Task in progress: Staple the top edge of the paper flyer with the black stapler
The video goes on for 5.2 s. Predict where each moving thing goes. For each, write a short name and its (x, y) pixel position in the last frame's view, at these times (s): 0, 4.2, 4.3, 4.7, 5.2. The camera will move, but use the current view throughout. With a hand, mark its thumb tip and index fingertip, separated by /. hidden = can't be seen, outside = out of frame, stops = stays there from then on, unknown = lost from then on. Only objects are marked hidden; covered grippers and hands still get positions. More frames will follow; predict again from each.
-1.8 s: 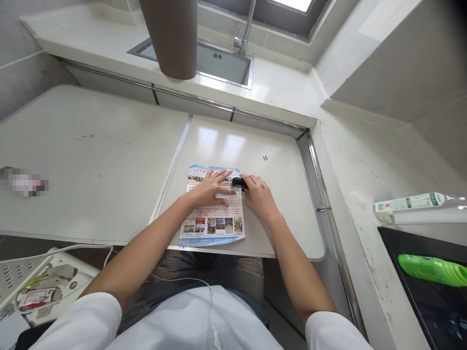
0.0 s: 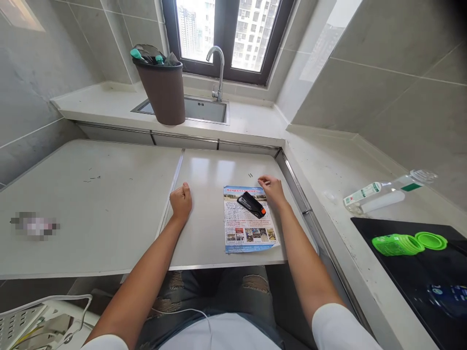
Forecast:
green flip-top bottle: (399, 245) hidden (395, 242) (357, 244) (231, 275)
left hand: (187, 183)/(185, 199) (284, 300)/(279, 308) (264, 283)/(258, 294) (242, 241)/(252, 250) (234, 235)/(255, 244)

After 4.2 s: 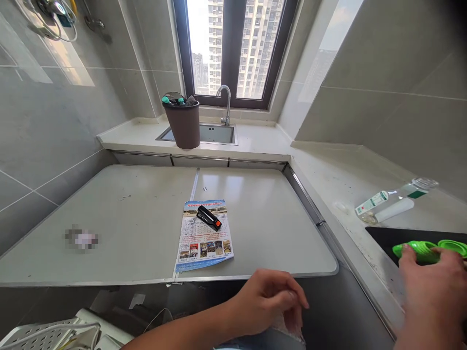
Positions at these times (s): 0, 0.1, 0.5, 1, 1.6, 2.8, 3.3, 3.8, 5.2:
black stapler: (209, 218) (209, 218) (209, 218) (209, 218) (209, 218) (209, 218) (209, 218) (209, 218) (244, 222)
colorful paper flyer: (204, 234) (204, 234) (204, 234) (204, 234) (204, 234) (204, 234) (207, 232) (206, 233) (240, 233)
green flip-top bottle: hidden (418, 251) (370, 249) (256, 271) (254, 271) (358, 254) (400, 257) (439, 260) (439, 260)
left hand: (304, 295)/(301, 308) (284, 284)/(280, 297) (260, 247)/(270, 257) (253, 243)/(272, 251) (246, 245)/(264, 252) unknown

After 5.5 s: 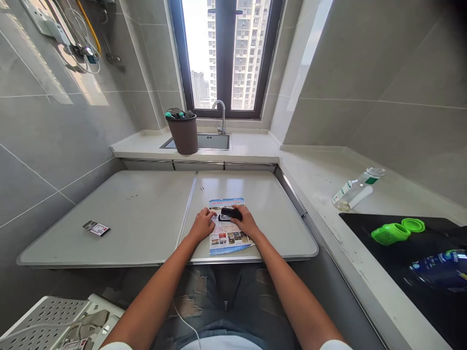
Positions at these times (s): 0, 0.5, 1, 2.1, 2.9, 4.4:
left hand: (211, 222)/(217, 217) (216, 221)/(219, 217) (216, 221)/(215, 210) (212, 216)/(213, 215) (213, 206)/(214, 204) (224, 214)/(222, 207)
right hand: (232, 218)/(232, 208) (245, 209)/(242, 216) (244, 209)/(242, 216) (233, 221)/(229, 215) (236, 216)/(224, 214) (226, 216)/(223, 211)

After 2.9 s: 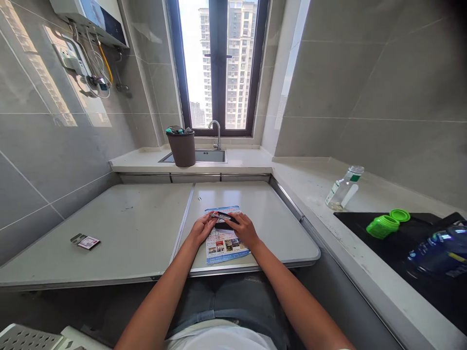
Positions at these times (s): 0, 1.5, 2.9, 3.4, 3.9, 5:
left hand: (211, 214)/(213, 211) (222, 218)/(221, 213) (204, 206)/(204, 202) (199, 205)/(203, 200) (194, 213)/(198, 213) (205, 220)/(210, 221)
right hand: (235, 222)/(223, 221) (225, 221)/(222, 217) (249, 207)/(246, 202) (244, 206)/(241, 206) (227, 225)/(224, 217) (226, 226)/(225, 219)

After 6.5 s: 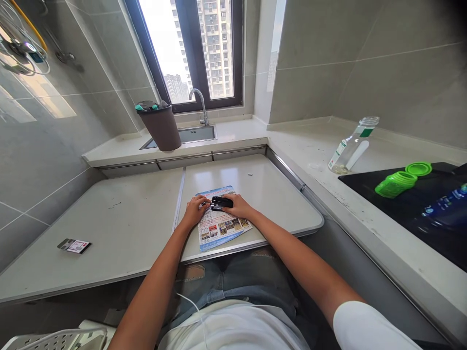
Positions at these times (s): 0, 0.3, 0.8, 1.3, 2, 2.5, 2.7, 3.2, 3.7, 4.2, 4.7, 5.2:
black stapler: (222, 203) (222, 204) (227, 200) (221, 211) (245, 186) (243, 189) stops
left hand: (208, 204)/(211, 204) (207, 205)/(212, 203) (206, 206)/(208, 204) (215, 219)/(211, 207) (203, 205)/(202, 199) (201, 205)/(203, 199) (202, 204)/(204, 198) (202, 206)/(206, 201) stops
right hand: (223, 209)/(219, 202) (222, 209)/(220, 203) (225, 201)/(223, 194) (218, 216)/(214, 207) (247, 187)/(244, 183) (243, 190)/(238, 185) (240, 193)/(234, 186) (247, 191)/(237, 184) (246, 190)/(235, 183) (245, 193)/(232, 188) stops

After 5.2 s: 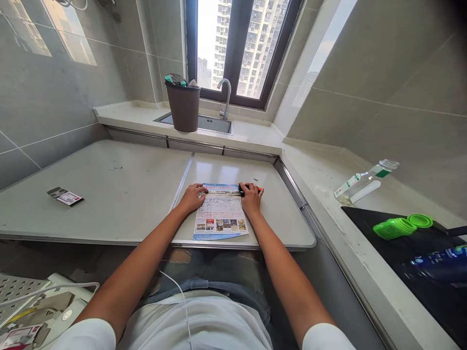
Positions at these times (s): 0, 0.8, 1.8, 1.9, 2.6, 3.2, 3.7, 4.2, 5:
black stapler: (242, 190) (242, 192) (220, 195) (228, 196) (255, 199) (257, 203) stops
colorful paper flyer: (220, 211) (220, 211) (222, 213) (229, 213) (257, 216) (256, 214) (256, 214) (256, 214) (218, 211)
left hand: (202, 196)/(208, 192) (202, 195)/(208, 192) (178, 177)/(178, 180) (170, 176)/(169, 183) (169, 174)/(165, 187) stops
right hand: (248, 196)/(238, 185) (247, 195)/(239, 184) (223, 202)/(223, 195) (232, 203)/(231, 195) (255, 205)/(257, 199) (262, 182)/(263, 183) (255, 187)/(255, 184) (252, 187)/(253, 181) (216, 183)/(217, 176)

